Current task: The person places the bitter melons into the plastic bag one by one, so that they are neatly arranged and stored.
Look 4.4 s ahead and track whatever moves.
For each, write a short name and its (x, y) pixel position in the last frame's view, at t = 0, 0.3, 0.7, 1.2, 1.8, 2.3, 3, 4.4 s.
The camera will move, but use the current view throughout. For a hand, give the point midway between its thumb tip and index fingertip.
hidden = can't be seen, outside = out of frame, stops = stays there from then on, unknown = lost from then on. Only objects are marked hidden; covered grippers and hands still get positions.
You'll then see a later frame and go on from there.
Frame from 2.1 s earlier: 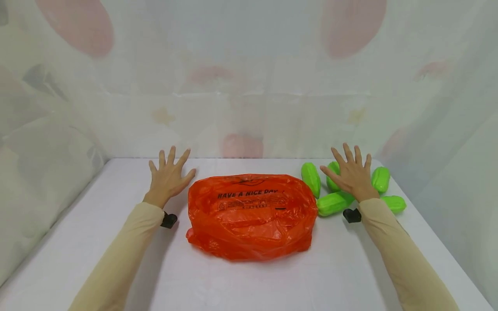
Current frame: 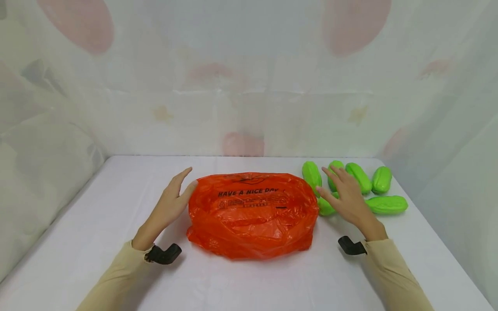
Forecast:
left hand: (187, 176) (190, 181) (197, 191) (194, 194) (198, 196) (193, 201) (198, 195) (193, 198)
right hand: (316, 179) (311, 182) (301, 189) (296, 198) (295, 199) (302, 197) (299, 198) (318, 194)

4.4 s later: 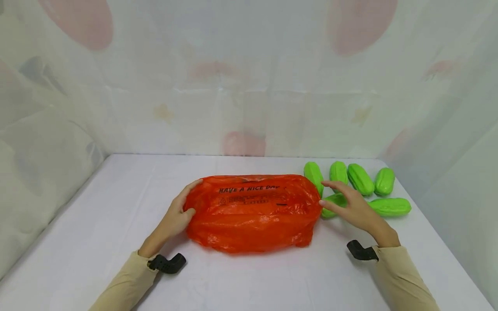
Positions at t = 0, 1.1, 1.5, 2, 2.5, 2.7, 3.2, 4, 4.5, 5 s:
green bitter melon: (337, 205) (337, 204) (337, 203) (338, 198) (338, 197) (336, 194) (330, 192) (316, 188) (297, 183) (281, 183)
right hand: (318, 194) (328, 207) (327, 204) (328, 196) (327, 191) (330, 186) (322, 183) (307, 179) (288, 174) (272, 176)

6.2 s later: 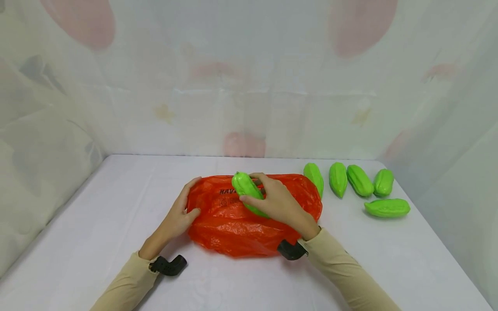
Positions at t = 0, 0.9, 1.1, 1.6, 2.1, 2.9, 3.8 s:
green bitter melon: (251, 194) (234, 199) (232, 199) (230, 203) (220, 205) stops
right hand: (238, 188) (225, 194) (224, 195) (225, 199) (223, 204) (225, 204) (250, 185)

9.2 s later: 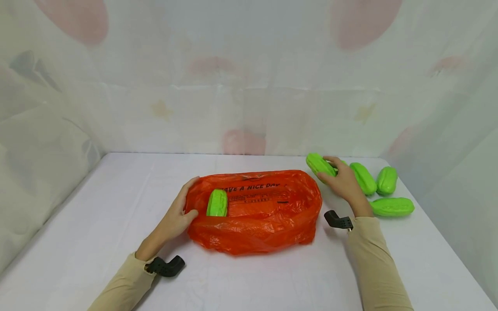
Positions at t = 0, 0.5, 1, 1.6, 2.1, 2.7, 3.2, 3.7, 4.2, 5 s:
green bitter melon: (322, 168) (319, 163) (310, 164) (296, 166) (281, 170) (268, 179) (262, 185) (254, 191) (249, 197) (244, 203)
right hand: (317, 165) (314, 160) (305, 157) (291, 162) (275, 168) (261, 179) (255, 185) (247, 192) (242, 196) (238, 198)

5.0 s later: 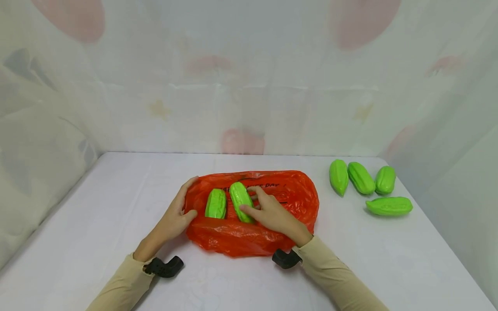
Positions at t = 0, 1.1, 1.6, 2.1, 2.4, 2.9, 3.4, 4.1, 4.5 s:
green bitter melon: (243, 203) (233, 205) stops
right hand: (238, 198) (234, 208) (236, 206) (241, 199) (244, 196) (254, 193) (275, 195) (295, 194) (310, 190)

